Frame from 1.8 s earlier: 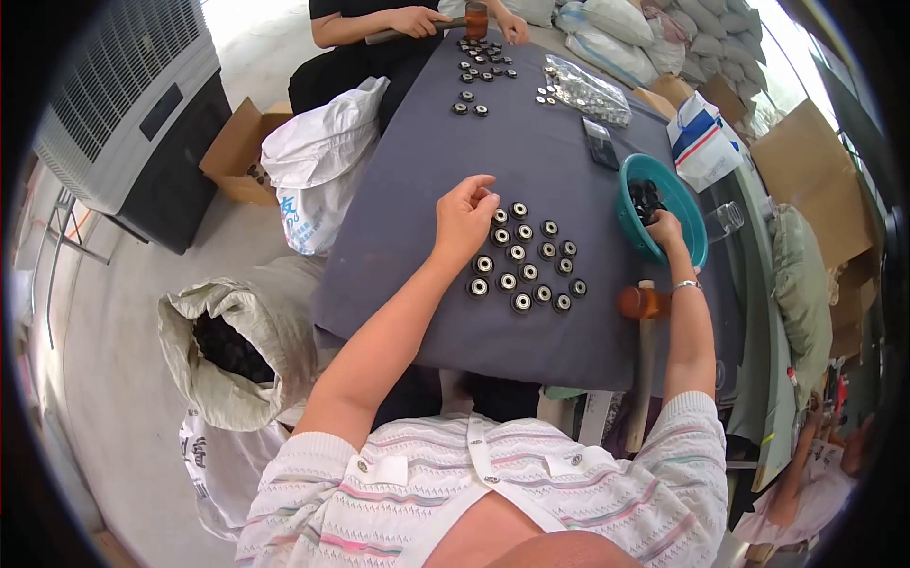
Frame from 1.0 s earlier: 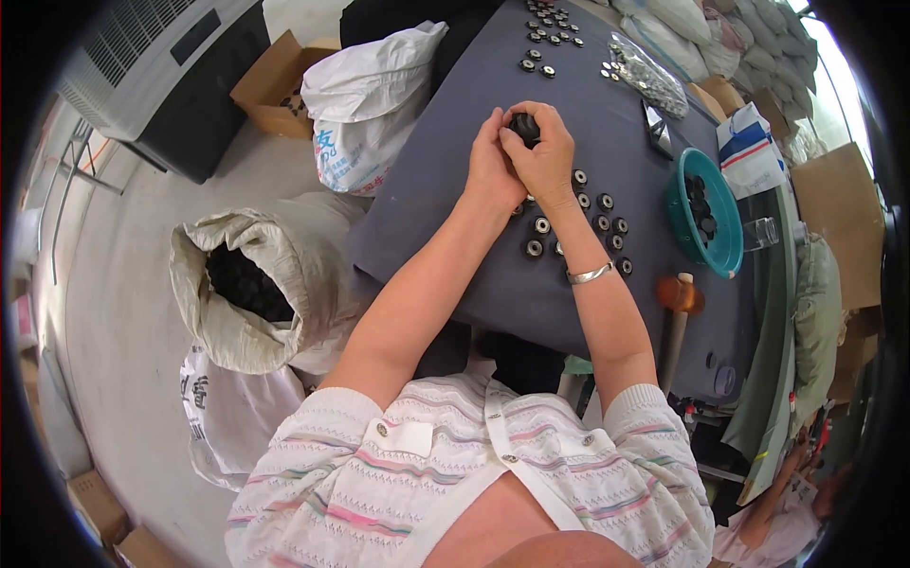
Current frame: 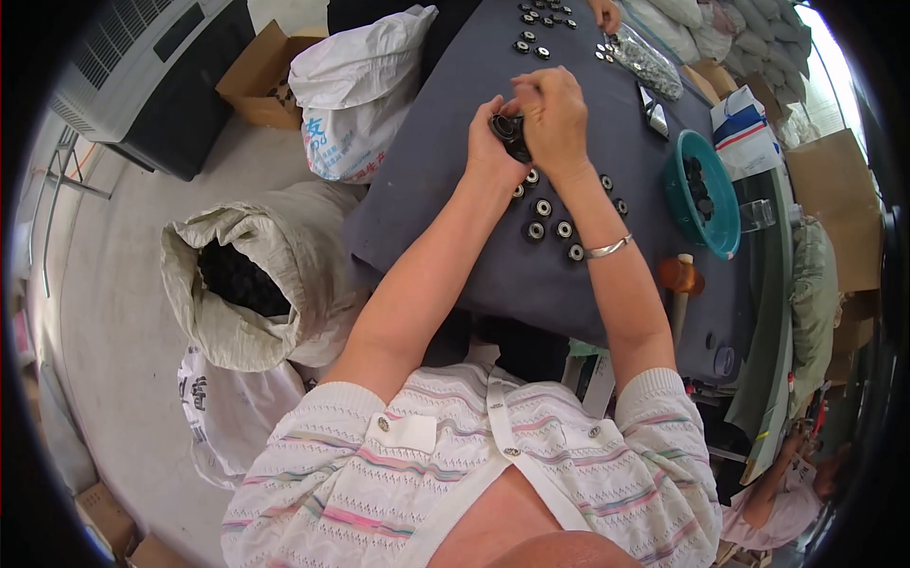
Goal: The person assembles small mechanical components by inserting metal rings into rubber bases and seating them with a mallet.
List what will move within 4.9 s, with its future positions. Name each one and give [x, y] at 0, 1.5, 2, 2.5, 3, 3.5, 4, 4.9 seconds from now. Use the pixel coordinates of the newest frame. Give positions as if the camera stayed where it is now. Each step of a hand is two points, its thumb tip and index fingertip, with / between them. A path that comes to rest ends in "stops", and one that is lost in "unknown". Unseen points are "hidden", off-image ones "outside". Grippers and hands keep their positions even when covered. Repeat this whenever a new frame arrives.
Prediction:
handful of black caps: [509, 133] [513, 133] [516, 134] [527, 141] [525, 144] [523, 140] stops
black round cap: hidden hidden hidden hidden hidden [614, 148] [609, 178] [601, 164]
left hand: [495, 98]/[517, 97] [500, 101]/[524, 101] [503, 101]/[528, 103] [514, 104]/[540, 108] stops
right hand: [510, 84]/[531, 84] [623, 213]/[621, 194] [620, 212]/[622, 195] [626, 190]/[631, 175] [542, 149]/[541, 123] [614, 155]/[616, 138] [612, 186]/[607, 165] [603, 170]/[609, 164]

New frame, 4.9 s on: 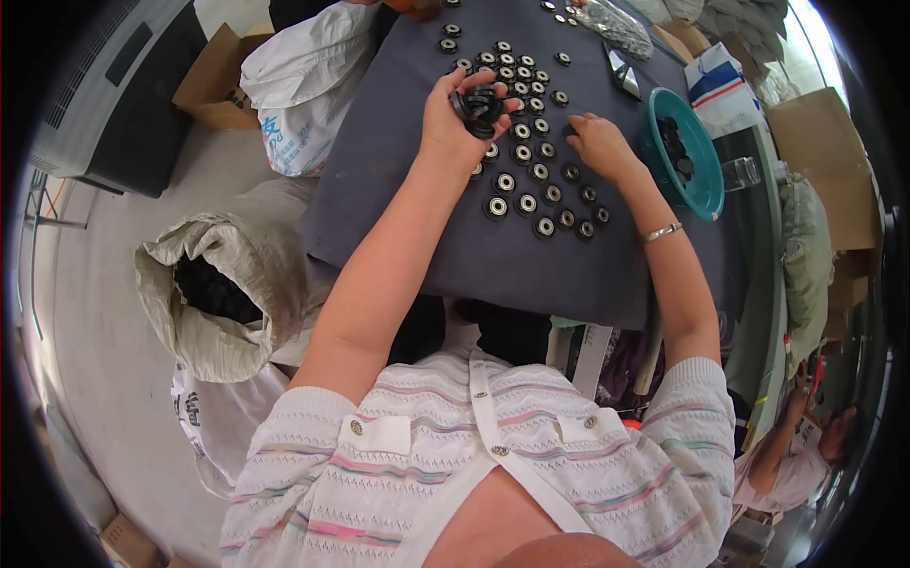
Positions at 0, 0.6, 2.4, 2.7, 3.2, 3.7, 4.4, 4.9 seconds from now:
handful of black caps: [478, 109] [482, 162] [466, 238] [474, 234] [476, 252] stops
black round cap: hidden hidden hidden hidden hidden [597, 239] [589, 223] [584, 220]
left hand: [461, 72]/[494, 74] [493, 125]/[521, 134] [474, 206]/[493, 197] [481, 198]/[507, 197] [497, 213]/[509, 225] [498, 215]/[523, 211] stops
right hand: [572, 137]/[578, 131] [491, 185]/[488, 156] [598, 204]/[601, 200] [592, 181]/[602, 172] [503, 229]/[498, 217] [603, 235]/[598, 222] [587, 231]/[589, 206] [582, 231]/[584, 215]

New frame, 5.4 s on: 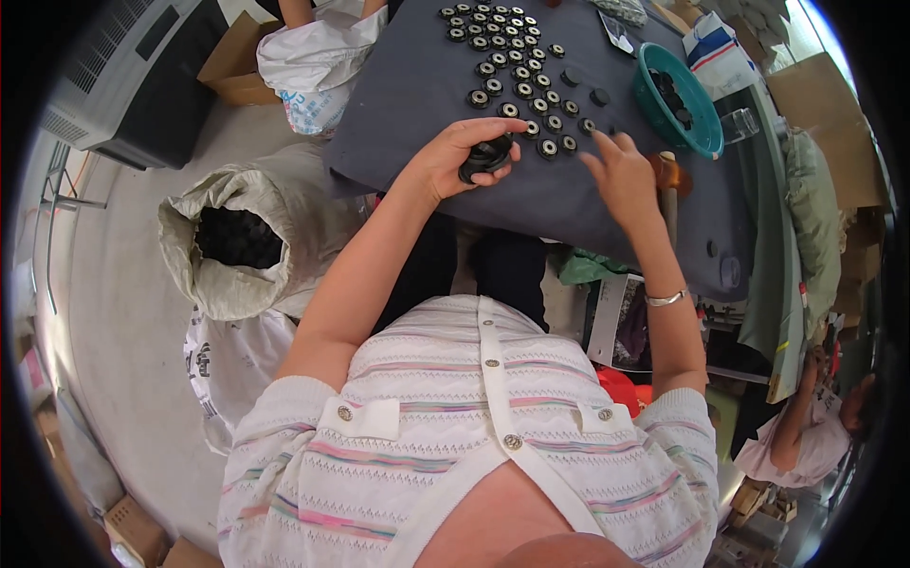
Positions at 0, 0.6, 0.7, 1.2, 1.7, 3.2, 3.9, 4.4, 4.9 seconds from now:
handful of black caps: [485, 158] [478, 168] [479, 167] [479, 167] [479, 166] [480, 157] [487, 178] [482, 163] [483, 167]
black round cap: [600, 160] [617, 173] stops
left hand: [503, 123]/[524, 130] [500, 138]/[526, 134] [503, 133]/[527, 129] [500, 126]/[522, 121] [498, 126]/[521, 120] [496, 111]/[519, 121] [524, 132]/[537, 134] [505, 121]/[528, 127] [509, 131]/[527, 128]
right hand: [586, 156]/[598, 143] [499, 163]/[477, 142] [503, 157]/[490, 132] [588, 135]/[586, 114] [585, 134]/[585, 115] [570, 120]/[575, 112] [499, 171]/[487, 143] [565, 154]/[573, 132] [564, 156]/[568, 132]

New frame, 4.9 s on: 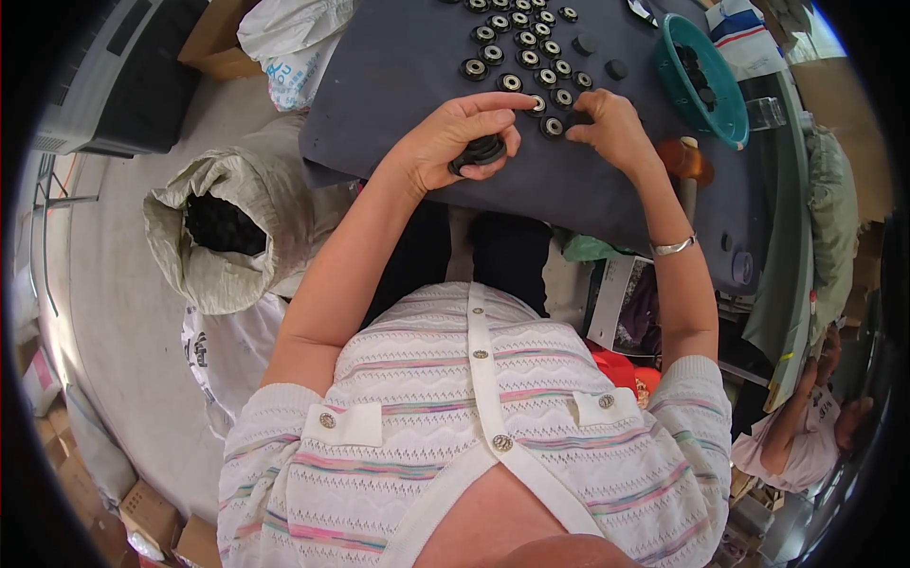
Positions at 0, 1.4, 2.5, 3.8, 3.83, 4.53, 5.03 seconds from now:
handful of black caps: [479, 152] [481, 141] [460, 142] [463, 150] [470, 150] [431, 145] [438, 150]
black round cap: [579, 121] [600, 131] stops
black round cap: hidden hidden hidden [478, 132] [485, 132] [581, 122] [538, 103]
left hand: [511, 111]/[533, 106] [499, 100]/[511, 93] [471, 107]/[484, 102] [486, 120]/[496, 106] [492, 121]/[502, 106] [437, 79]/[462, 77] [447, 89]/[466, 86]
right hand: [575, 135]/[581, 108] [485, 162]/[503, 133] [573, 161]/[573, 128] [533, 152]/[544, 132] [519, 150]/[531, 128] [575, 130]/[580, 101] [544, 116]/[539, 89]

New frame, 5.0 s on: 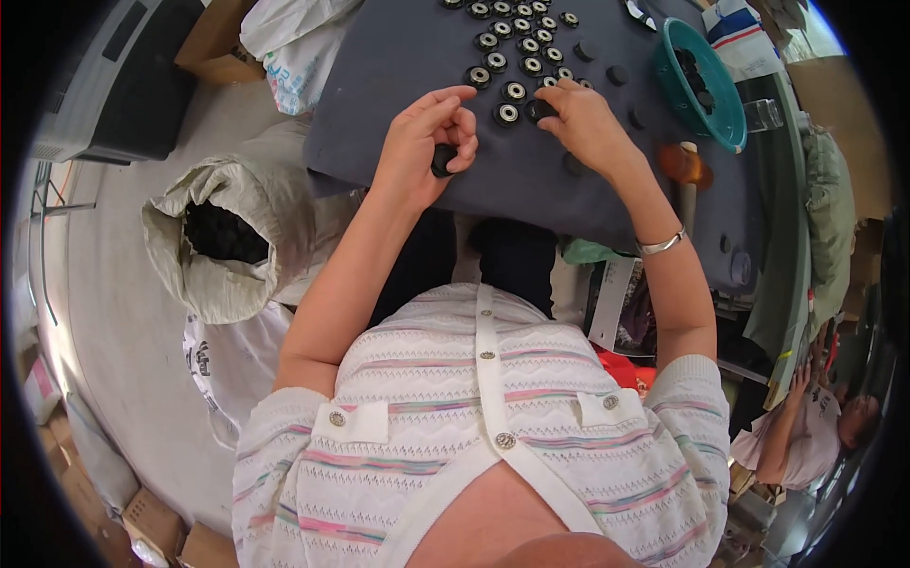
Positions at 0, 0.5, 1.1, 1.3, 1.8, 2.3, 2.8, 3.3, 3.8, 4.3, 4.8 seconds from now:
black round cap: [540, 109] [535, 107] [545, 139] stops
black round cap: hidden hidden hidden [447, 150] [468, 150] [509, 111] [494, 115] [479, 119] stops
left hand: [452, 98]/[471, 94] [451, 95]/[473, 92] [420, 93]/[468, 97] [416, 99]/[459, 99] [391, 90]/[411, 87] [402, 97]/[414, 92] [401, 96]/[414, 88] [395, 100]/[406, 93] [403, 99]/[414, 92] [466, 72]/[519, 89] [496, 112]/[518, 134]
right hand: [546, 123]/[541, 96] [535, 119]/[540, 103] [455, 181]/[440, 153] [449, 154]/[443, 132] [475, 160]/[470, 133] [519, 122]/[507, 95] [478, 141]/[486, 121] [689, 62]/[693, 53] [686, 80]/[690, 77] [499, 138]/[489, 122] [515, 155]/[514, 124]

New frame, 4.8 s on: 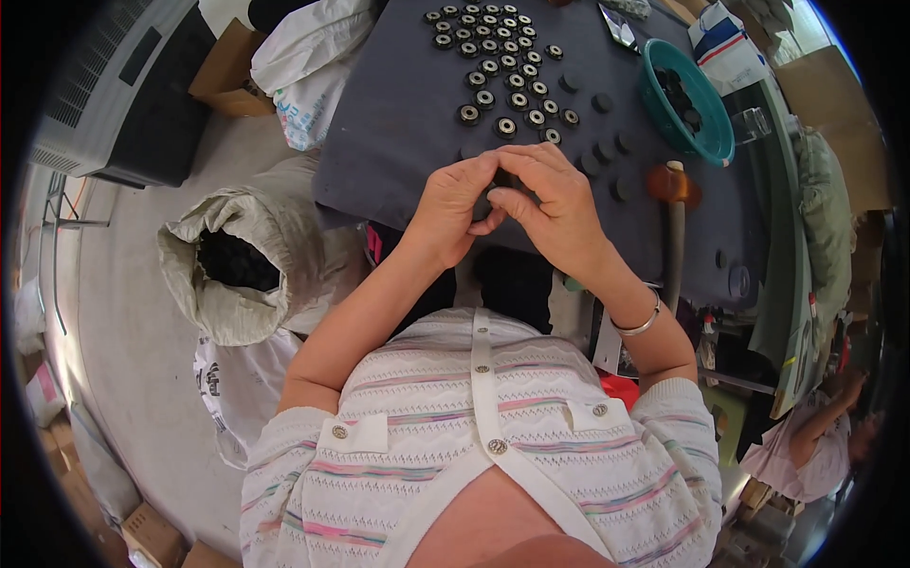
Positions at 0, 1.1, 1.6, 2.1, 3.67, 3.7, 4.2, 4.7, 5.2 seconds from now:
black round cap: [503, 180] [553, 142] [558, 148] stops
black round cap: [482, 207] [416, 157] [440, 173] [510, 127] stops
handful of black caps: hidden hidden hidden hidden [663, 89] [663, 89] [534, 121] [443, 62] [435, 75]
left hand: [480, 150]/[503, 168] [410, 116]/[435, 123] [421, 126]/[462, 123] [408, 132]/[427, 129] [403, 132]/[419, 128] [402, 131]/[419, 127] [498, 71]/[538, 82] [434, 26]/[456, 40] [423, 37]/[445, 52]
right hand: [499, 188]/[496, 160] [549, 152]/[557, 135] [454, 193]/[435, 160] [518, 141]/[509, 116] [664, 104]/[666, 97] [667, 104]/[670, 98] [536, 107]/[523, 96] [601, 106]/[594, 102] [595, 124]/[589, 103]

